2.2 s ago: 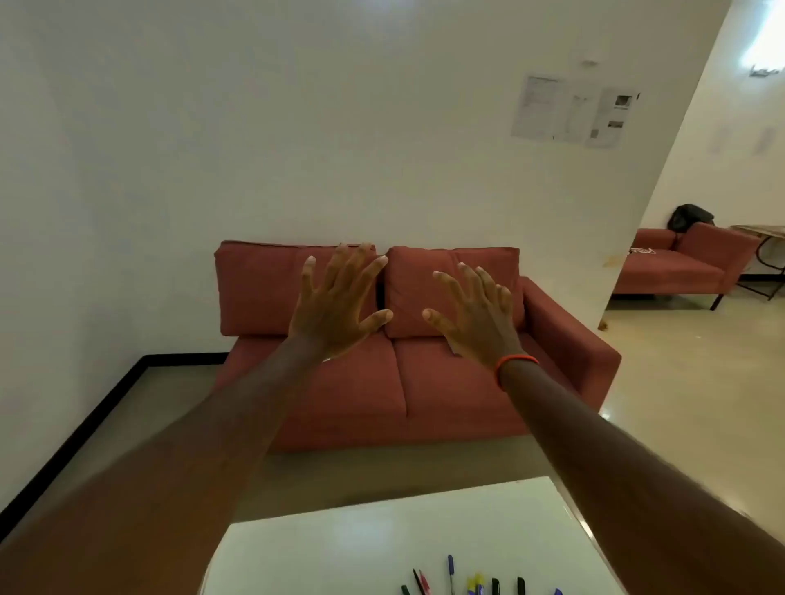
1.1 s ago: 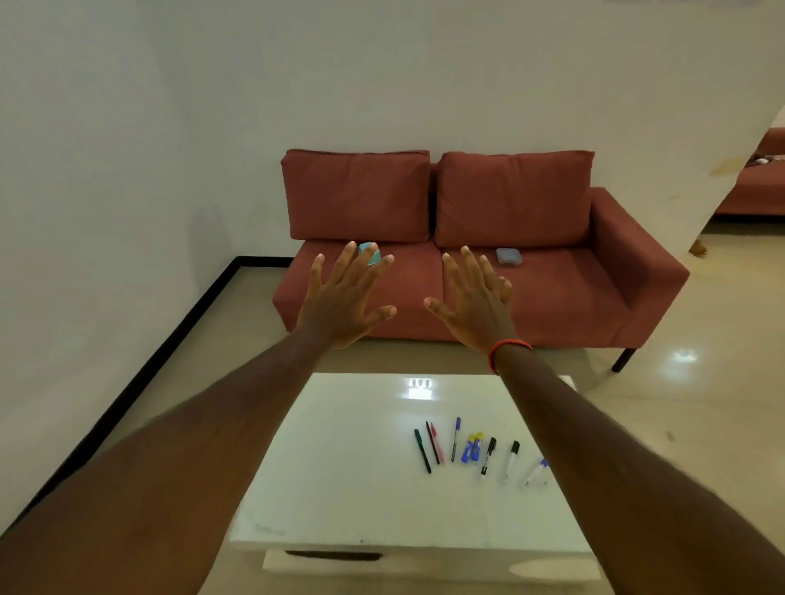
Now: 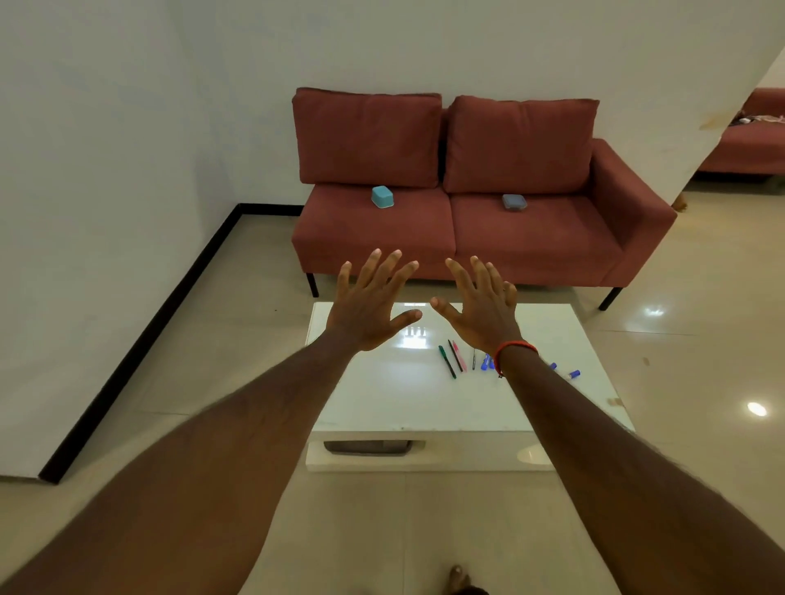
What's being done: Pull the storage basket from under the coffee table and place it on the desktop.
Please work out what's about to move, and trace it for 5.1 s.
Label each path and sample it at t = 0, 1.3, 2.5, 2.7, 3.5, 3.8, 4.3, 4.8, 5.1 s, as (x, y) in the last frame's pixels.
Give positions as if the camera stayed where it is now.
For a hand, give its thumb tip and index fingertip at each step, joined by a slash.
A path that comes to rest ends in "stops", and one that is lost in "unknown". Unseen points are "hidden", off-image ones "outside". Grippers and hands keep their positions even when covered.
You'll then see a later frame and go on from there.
left hand: (419, 309)/(410, 263) (431, 402)/(411, 361) (356, 458)/(346, 433) (368, 462)/(357, 438) (371, 475)/(360, 455) (360, 470)/(349, 452) (348, 457)/(334, 447) (348, 461)/(339, 456) (346, 468)/(336, 458)
right hand: (435, 298)/(453, 261) (428, 383)/(439, 355) (369, 449)/(382, 428) (371, 457)/(381, 437) (385, 472)/(395, 459) (382, 469)/(392, 455) (385, 459)/(399, 448) (389, 471)/(399, 459) (397, 474)/(404, 467)

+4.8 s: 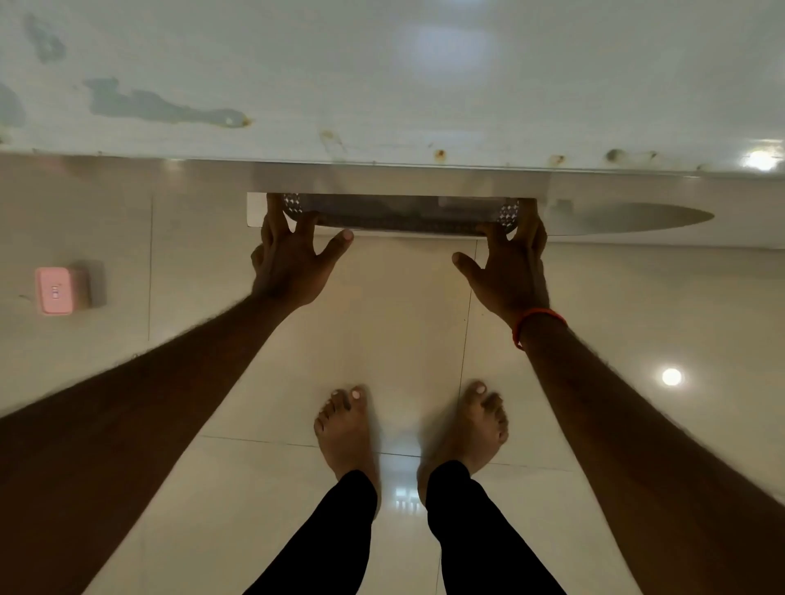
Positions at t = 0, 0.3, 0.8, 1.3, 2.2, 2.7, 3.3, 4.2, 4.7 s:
gray perforated storage basket: (402, 212) (403, 225) (407, 230) (407, 262) (424, 392) (441, 565) hidden outside outside
left hand: (346, 234)/(324, 217) (341, 257)/(315, 224) (332, 391)/(335, 378) (307, 329)/(299, 311) (270, 370)/(237, 352) (12, 536)/outside unknown
right hand: (453, 257)/(480, 228) (479, 272)/(494, 250) (489, 192)/(503, 182) (533, 271)/(539, 240) (596, 422)/(619, 412) outside unknown

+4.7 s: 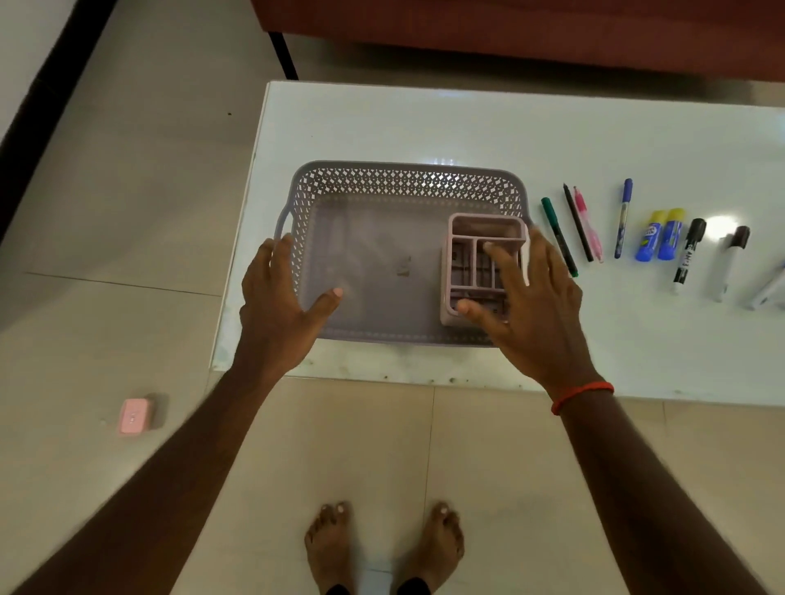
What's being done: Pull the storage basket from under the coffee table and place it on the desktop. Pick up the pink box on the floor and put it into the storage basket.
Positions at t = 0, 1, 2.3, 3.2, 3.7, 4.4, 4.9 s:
left hand: (341, 288)/(288, 239) (334, 320)/(283, 218) unknown
right hand: (463, 299)/(490, 245) (487, 312)/(527, 219) unknown

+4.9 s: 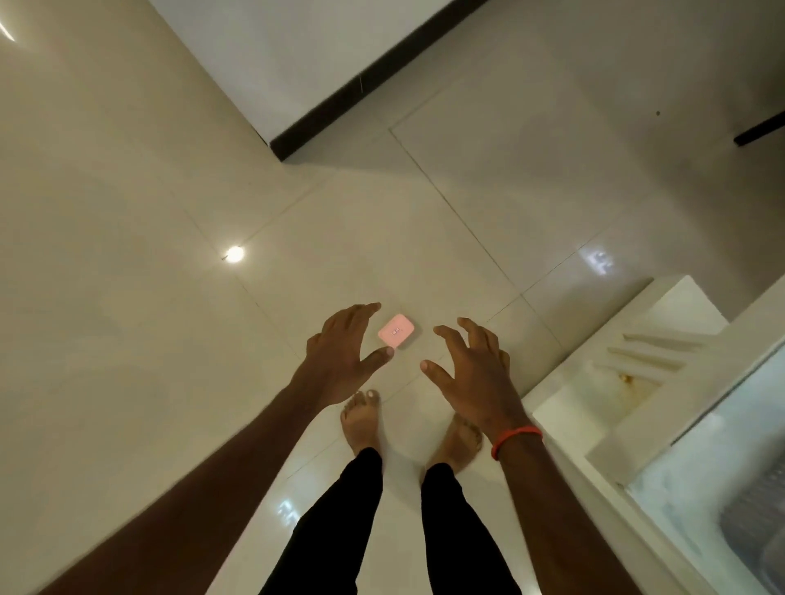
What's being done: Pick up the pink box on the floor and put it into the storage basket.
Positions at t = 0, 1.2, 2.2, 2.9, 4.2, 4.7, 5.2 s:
small pink box: (396, 331) (397, 328) (421, 342) (490, 384) outside outside outside
left hand: (390, 347)/(375, 302) (396, 340)/(392, 316) (429, 360)/(422, 321) (496, 416)/(492, 352) outside outside outside
right hand: (424, 361)/(437, 328) (396, 330)/(413, 316) (425, 345)/(437, 321) (478, 396)/(519, 348) outside (774, 512)/outside (770, 506)/outside

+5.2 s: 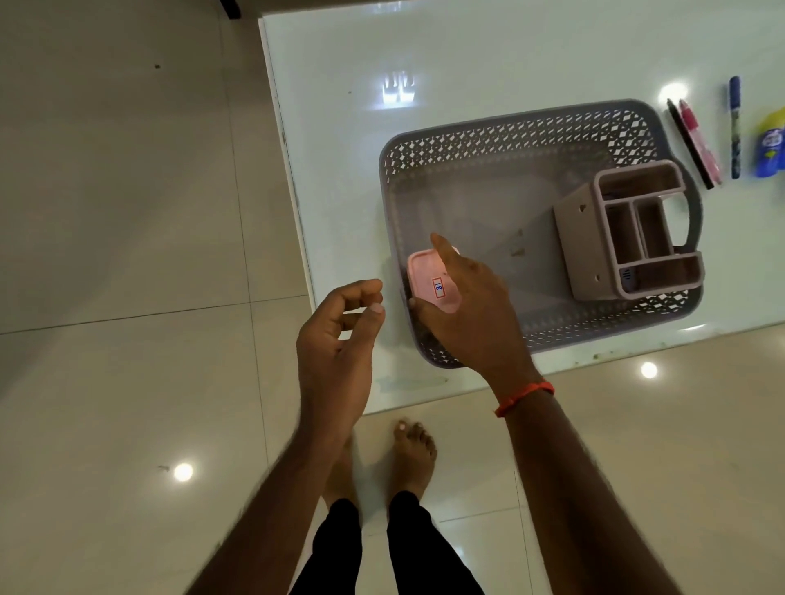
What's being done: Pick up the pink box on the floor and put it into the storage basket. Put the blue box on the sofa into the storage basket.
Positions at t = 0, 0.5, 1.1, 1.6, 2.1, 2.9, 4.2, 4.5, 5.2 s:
left hand: (373, 306)/(378, 285) (377, 282)/(375, 246) unknown
right hand: (411, 298)/(442, 230) (432, 267)/(490, 196) unknown

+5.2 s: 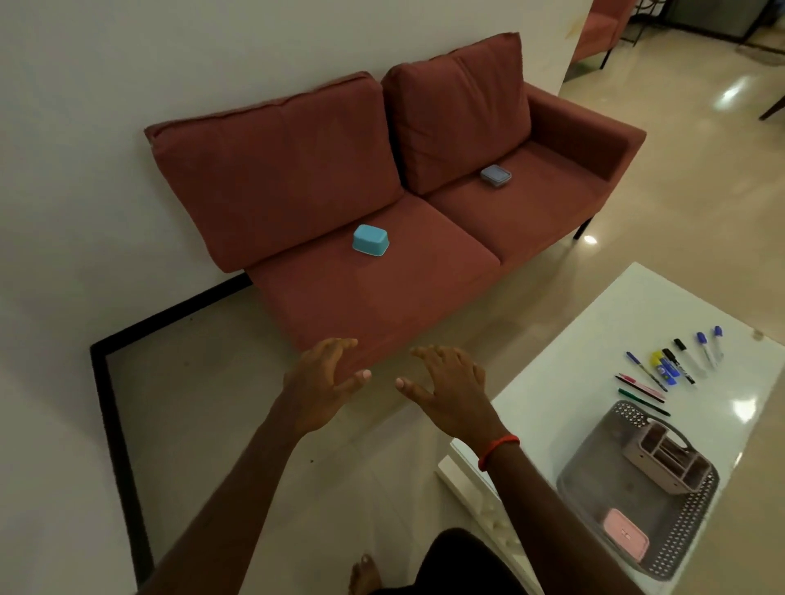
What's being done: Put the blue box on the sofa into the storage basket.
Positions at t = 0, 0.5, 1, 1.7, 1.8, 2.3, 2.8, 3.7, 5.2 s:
small light blue box: (370, 239) (370, 239) (370, 239) (370, 239) (370, 239) (370, 239) (370, 239) (378, 236) (418, 204)
left hand: (368, 369)/(355, 340) (363, 302)/(357, 284) (372, 238)/(365, 230) (376, 188)/(374, 192) (378, 193)/(373, 191) (375, 185)/(372, 190) (372, 215)/(366, 211) (382, 223)/(372, 221) (410, 199)/(411, 171)
right hand: (399, 379)/(412, 349) (393, 308)/(408, 292) (388, 239)/(399, 236) (386, 193)/(400, 195) (385, 190)/(401, 190) (389, 188)/(402, 190) (385, 208)/(396, 214) (381, 227)/(393, 226) (447, 192)/(436, 213)

